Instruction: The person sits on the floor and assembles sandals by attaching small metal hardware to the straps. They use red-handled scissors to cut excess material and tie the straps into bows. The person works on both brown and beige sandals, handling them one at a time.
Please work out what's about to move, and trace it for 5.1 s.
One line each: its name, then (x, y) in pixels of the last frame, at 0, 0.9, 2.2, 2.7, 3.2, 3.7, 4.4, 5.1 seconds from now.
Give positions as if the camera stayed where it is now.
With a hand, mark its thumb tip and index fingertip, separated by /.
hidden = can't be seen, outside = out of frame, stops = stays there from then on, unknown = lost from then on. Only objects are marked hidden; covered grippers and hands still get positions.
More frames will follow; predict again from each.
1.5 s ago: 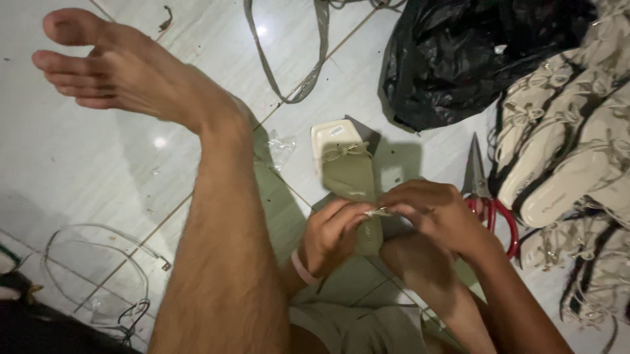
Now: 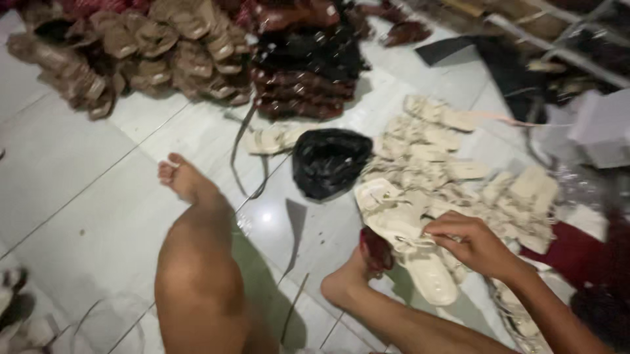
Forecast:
beige strappy sandal: (406, 239) (474, 278) hidden hidden hidden hidden hidden hidden
beige strappy sandal: hidden hidden (341, 207) (280, 227) (275, 235) (278, 235) (277, 234) (298, 251)
left hand: (218, 201)/(207, 194) (216, 299)/(213, 291) (218, 275)/(215, 264) (288, 258)/(259, 235) (280, 254)/(256, 238) (276, 252)/(265, 240) (270, 201)/(268, 197) (290, 232)/(290, 224)
right hand: (435, 242)/(426, 231) (505, 274)/(504, 263) (369, 202)/(362, 199) (285, 233)/(280, 229) (313, 220)/(311, 210) (297, 255)/(300, 249) (307, 232)/(306, 230) (301, 224)/(299, 207)

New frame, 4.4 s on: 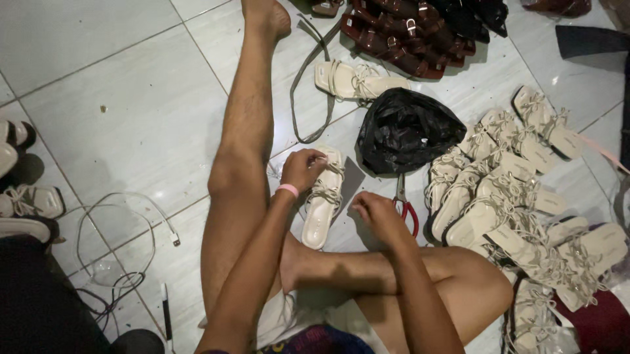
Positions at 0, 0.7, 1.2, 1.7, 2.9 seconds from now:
beige strappy sandal: (323, 198) (337, 223) (337, 225) (338, 227) (331, 229)
left hand: (328, 159)/(326, 153) (335, 199)/(336, 189) (334, 203)/(337, 198) (336, 203)/(339, 199) (334, 206)/(332, 203)
right hand: (355, 208)/(355, 205) (351, 196)/(355, 175) (340, 207)/(345, 182) (343, 206)/(347, 184) (336, 213)/(344, 205)

